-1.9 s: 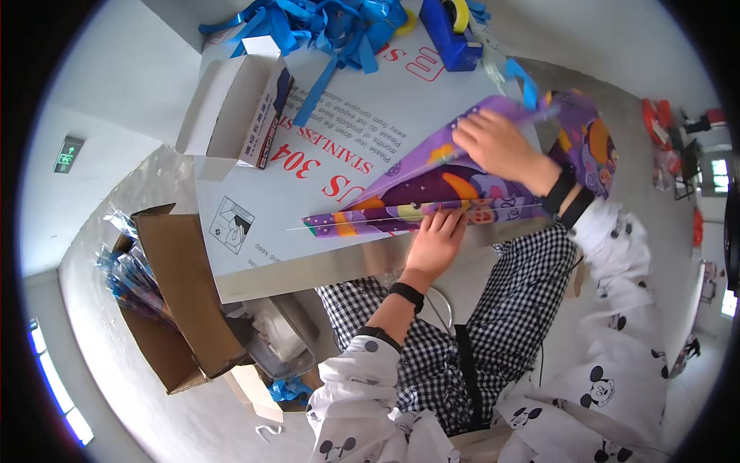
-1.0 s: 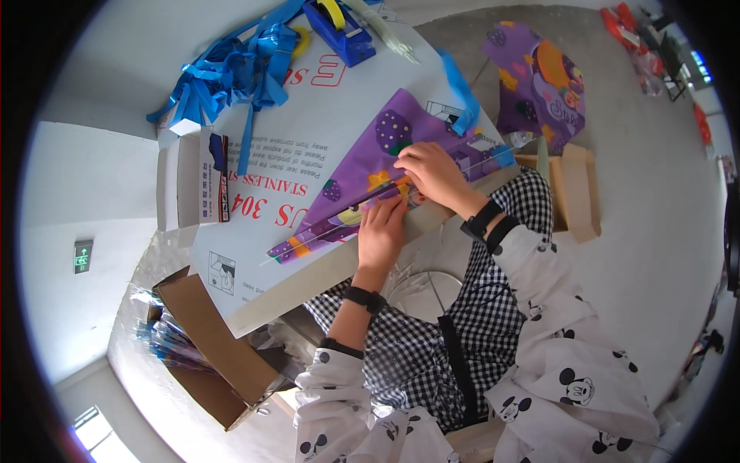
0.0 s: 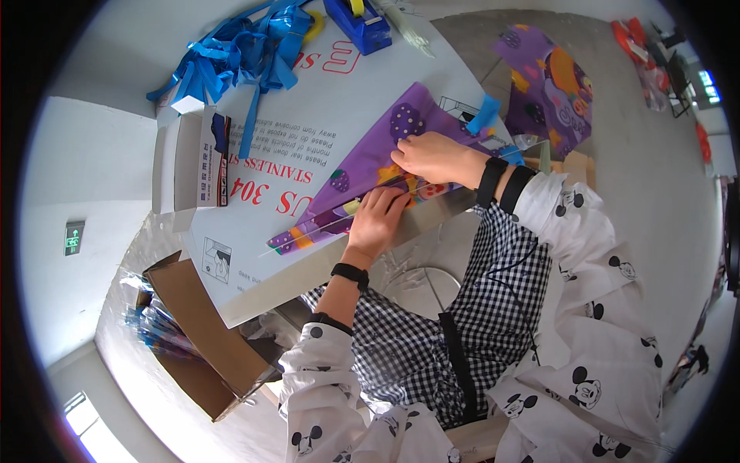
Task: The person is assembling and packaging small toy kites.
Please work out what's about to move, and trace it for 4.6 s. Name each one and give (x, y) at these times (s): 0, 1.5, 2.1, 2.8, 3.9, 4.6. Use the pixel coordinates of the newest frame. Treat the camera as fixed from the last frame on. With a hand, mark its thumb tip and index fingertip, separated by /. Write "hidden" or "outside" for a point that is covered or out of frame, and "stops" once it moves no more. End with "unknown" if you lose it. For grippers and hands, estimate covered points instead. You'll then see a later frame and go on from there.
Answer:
purple cartoon kite with blue tail: (393, 174) (410, 167) (408, 167) (424, 159) (398, 165) (394, 175)
right hand: (417, 165)/(408, 157) (498, 103)/(505, 114) (514, 87)/(509, 86) (650, 39)/(642, 23) (418, 183)/(396, 152) (405, 173)/(390, 158)

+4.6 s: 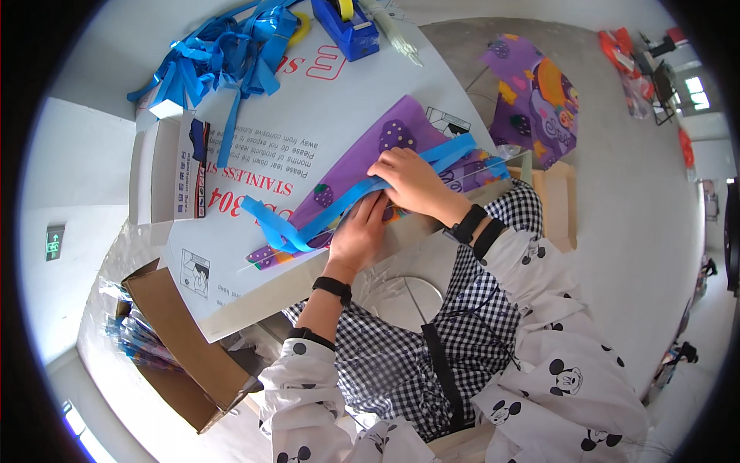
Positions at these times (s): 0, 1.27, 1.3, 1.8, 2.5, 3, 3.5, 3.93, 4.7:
purple cartoon kite with blue tail: (376, 188) (372, 182) (373, 181) (383, 174) (383, 180) (382, 179) (385, 184) (388, 176) (385, 177)
left hand: (379, 220)/(385, 195) (375, 216)/(379, 198) (376, 216)/(378, 197) (374, 206)/(358, 188) (354, 208)/(342, 195) (343, 205)/(333, 195) (352, 178)/(354, 173) (356, 179)/(354, 170) (338, 191)/(330, 175)
right hand: (388, 185)/(372, 170) (366, 186)/(372, 180) (364, 185)/(372, 180) (349, 200)/(348, 185) (319, 216)/(319, 201) (305, 212)/(303, 195) (369, 121)/(360, 124) (458, 116)/(455, 119) (452, 137)/(459, 123)

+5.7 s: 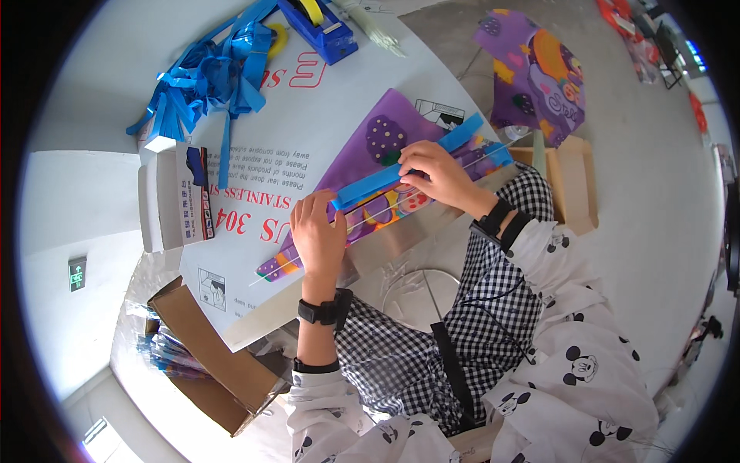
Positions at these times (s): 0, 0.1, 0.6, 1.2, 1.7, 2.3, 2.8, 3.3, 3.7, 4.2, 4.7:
left hand: (340, 211)/(336, 197) (347, 208)/(340, 189) (349, 191)/(344, 178) (329, 202)/(330, 188) (337, 197)/(333, 198) (367, 219)/(369, 196) (373, 226)/(368, 195) (354, 222)/(352, 200) (340, 210)/(337, 205) (362, 214)/(357, 195) (374, 236)/(370, 221)
right hand: (407, 179)/(408, 172) (406, 179)/(408, 173) (404, 180)/(406, 176) (402, 180)/(404, 175) (403, 180)/(403, 175) (406, 178)/(406, 173) (418, 208)/(405, 174) (430, 181)/(407, 175) (423, 161)/(419, 152) (431, 148)/(436, 137) (429, 188)/(420, 176)

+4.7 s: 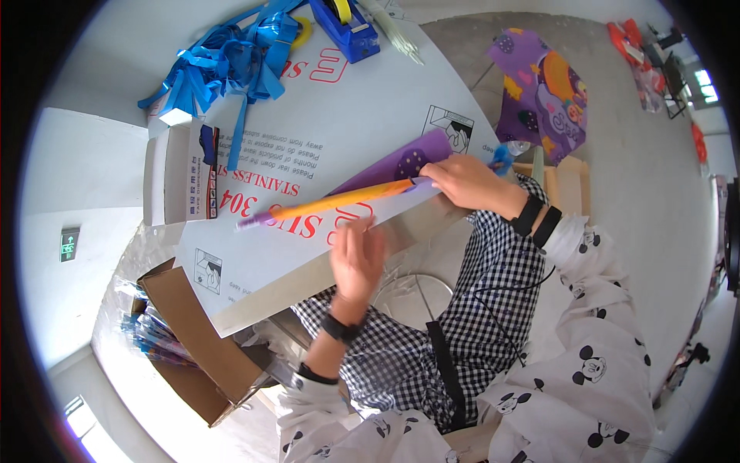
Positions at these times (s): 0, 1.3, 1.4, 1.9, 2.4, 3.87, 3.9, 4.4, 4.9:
purple cartoon kite with blue tail: (387, 183) (231, 323) (242, 323) (293, 280) (462, 286) (476, 277) (475, 279) (467, 283) (445, 285)
clear plastic sleeve: hidden hidden hidden hidden hidden hidden hidden (296, 352) (276, 372)
left hand: (376, 230)/(373, 215) (288, 364)/(280, 294) (292, 357)/(294, 286) (136, 256)/(157, 187) (240, 308)/(232, 303) (314, 358)/(314, 361) (316, 358)/(315, 361) (310, 360)/(311, 361) (274, 382)/(277, 383)
right hand: (432, 189)/(424, 177) (366, 385)/(360, 356) (350, 389)/(344, 361) (460, 333)/(460, 304) (511, 342)/(514, 334) (524, 375)/(531, 360) (523, 376)/(530, 361) (523, 371)/(527, 360) (501, 371)/(503, 357)

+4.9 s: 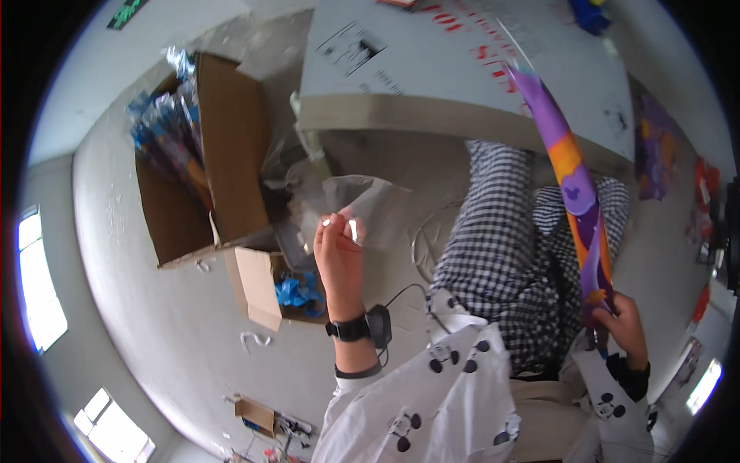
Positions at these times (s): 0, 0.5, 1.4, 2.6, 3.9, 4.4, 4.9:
purple cartoon kite with blue tail: (582, 208) (660, 173) (554, 284) (442, 345) (534, 289) stops
clear plastic sleeve: (347, 208) (588, 216) (584, 225) (435, 235) (407, 180) (416, 186) (417, 182)
left hand: (332, 222)/(337, 224) (581, 238)/(574, 246) (561, 236)/(582, 233) (418, 237)/(425, 223) (416, 210)/(422, 154) (446, 231)/(438, 158) (450, 214)/(456, 181)
right hand: (595, 307)/(593, 299) (635, 289)/(628, 261) (609, 301)/(612, 280) (542, 323)/(537, 316) (594, 341)/(589, 331) (596, 348)/(589, 336) (597, 349)/(590, 337)

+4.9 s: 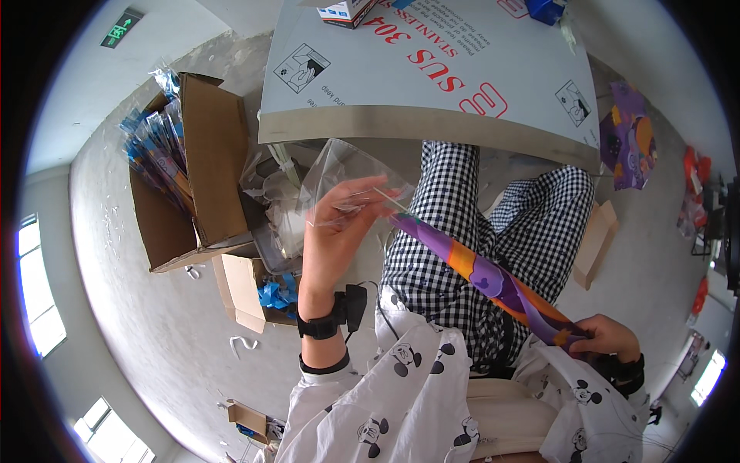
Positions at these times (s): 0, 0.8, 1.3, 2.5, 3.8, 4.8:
purple cartoon kite with blue tail: (503, 287) (502, 288) (492, 266) (483, 255) (549, 216) (532, 184)
clear plastic sleeve: (345, 179) (333, 179) (360, 177) (383, 162) (510, 152) (514, 94)
left hand: (378, 207)/(381, 176) (365, 213)/(370, 183) (405, 214)/(405, 196) (431, 203)/(447, 180) (548, 243)/(552, 245) (520, 223)/(521, 221)
right hand: (569, 350)/(562, 338) (571, 348)/(563, 334) (561, 341)/(555, 327) (554, 344)/(541, 341) (568, 310)/(557, 303) (538, 234)/(527, 231)

